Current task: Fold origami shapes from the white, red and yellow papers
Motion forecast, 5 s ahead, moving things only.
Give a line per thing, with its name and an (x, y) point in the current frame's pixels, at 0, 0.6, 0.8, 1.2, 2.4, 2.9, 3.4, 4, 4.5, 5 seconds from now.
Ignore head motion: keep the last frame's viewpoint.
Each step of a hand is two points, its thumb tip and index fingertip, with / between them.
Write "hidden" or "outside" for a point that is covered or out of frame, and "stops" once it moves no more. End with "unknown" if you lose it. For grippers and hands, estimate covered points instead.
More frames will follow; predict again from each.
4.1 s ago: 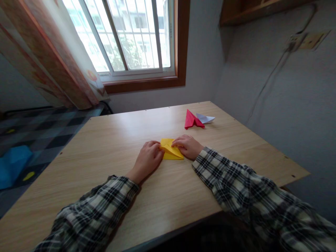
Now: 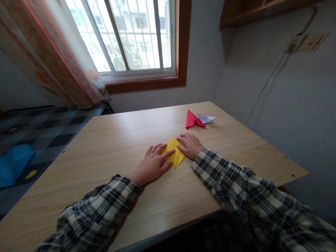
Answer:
right hand: (178, 146)/(176, 140) (177, 146)/(175, 139) (178, 146)/(175, 139) (179, 147)/(173, 146) (178, 147)/(171, 147) (181, 144)/(175, 145) (177, 149)/(169, 148) (179, 145)/(174, 146) stops

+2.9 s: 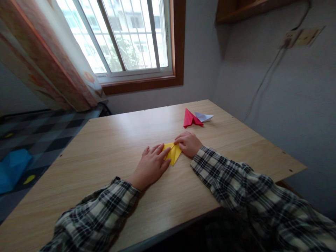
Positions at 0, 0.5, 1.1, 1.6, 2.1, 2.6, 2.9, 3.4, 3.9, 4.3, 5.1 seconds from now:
left hand: (170, 160)/(170, 150) (169, 159)/(169, 148) (169, 159)/(169, 149) (169, 159)/(169, 149) (169, 159)/(168, 149) (168, 158)/(165, 148) (168, 159)/(165, 148) stops
right hand: (179, 143)/(173, 145) (175, 149)/(167, 148) (177, 145)/(172, 145) stops

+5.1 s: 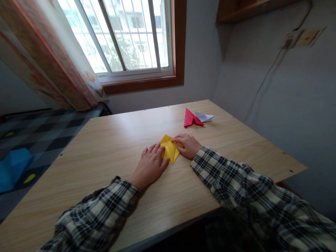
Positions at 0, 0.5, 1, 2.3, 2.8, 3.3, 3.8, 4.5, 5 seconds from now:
left hand: (168, 158)/(164, 150) (169, 158)/(165, 150) (169, 158)/(164, 149) (165, 151)/(162, 137) (165, 153)/(167, 153) (163, 152)/(163, 156) (164, 151)/(159, 157) (162, 149)/(158, 155) (160, 147)/(159, 152)
right hand: (178, 146)/(171, 142) (172, 145)/(170, 139) (172, 143)/(173, 141) (175, 147)/(171, 145) (178, 144)/(174, 142) (177, 144)/(174, 142) (174, 145)/(172, 148) (173, 139)/(173, 148) (170, 146)/(173, 148)

